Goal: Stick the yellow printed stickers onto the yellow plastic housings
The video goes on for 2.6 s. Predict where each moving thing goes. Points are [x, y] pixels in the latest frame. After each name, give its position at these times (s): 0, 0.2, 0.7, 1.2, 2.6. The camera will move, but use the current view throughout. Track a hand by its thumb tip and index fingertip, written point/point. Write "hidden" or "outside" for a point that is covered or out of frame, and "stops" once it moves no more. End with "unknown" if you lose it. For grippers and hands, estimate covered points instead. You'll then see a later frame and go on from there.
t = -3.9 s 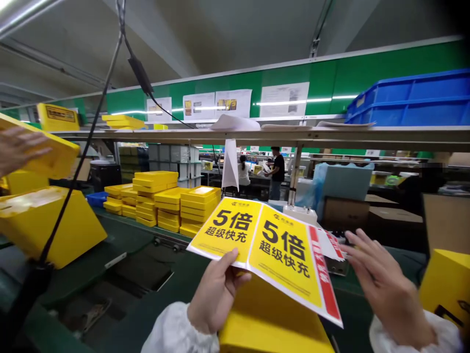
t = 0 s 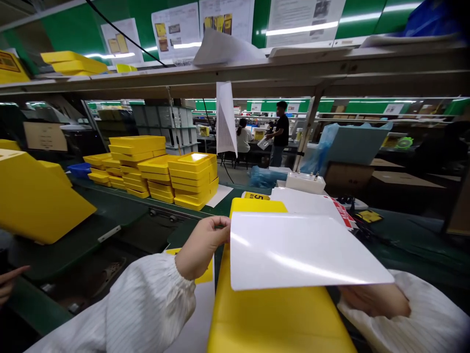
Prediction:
yellow printed sticker: [301, 250] [273, 222] [269, 233] stops
left hand: [244, 227]/[239, 227] [247, 230]/[237, 236] [242, 252]/[228, 255] [244, 255]/[229, 258] [245, 255]/[229, 259]

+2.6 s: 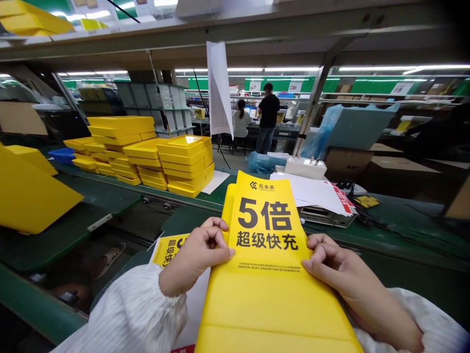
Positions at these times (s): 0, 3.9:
yellow printed sticker: [170, 251] [188, 260]
white sticker backing sheet with red strip: [191, 299] [185, 289]

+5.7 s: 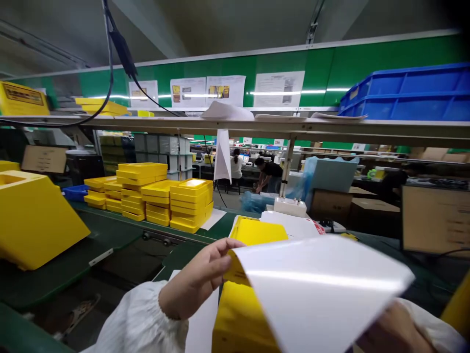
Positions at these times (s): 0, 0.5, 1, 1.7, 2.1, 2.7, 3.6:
yellow printed sticker: [316, 289] [298, 239] [296, 249] [273, 233] [266, 240] stops
left hand: [231, 249]/[243, 250] [250, 251]/[239, 252] unknown

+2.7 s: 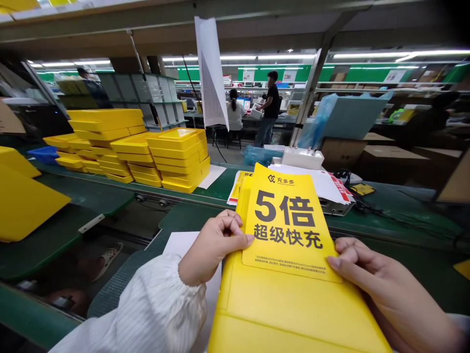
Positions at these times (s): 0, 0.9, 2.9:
yellow printed sticker: [286, 223] [287, 223] [298, 248]
right hand: [329, 255]/[345, 268] [329, 257]/[349, 276] [418, 280]/[375, 206]

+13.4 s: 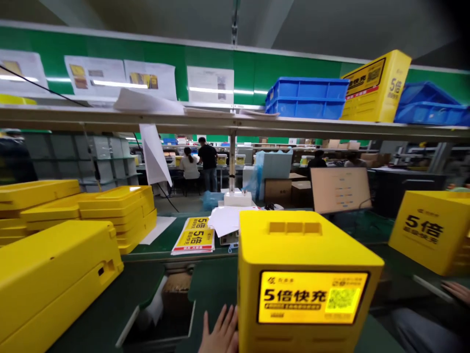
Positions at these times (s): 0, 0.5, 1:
dark green conveyor tray: [228, 304] [286, 324] [367, 351]
left hand: [245, 333]/[248, 309] [242, 317]/[246, 317] [254, 333]/[261, 333]

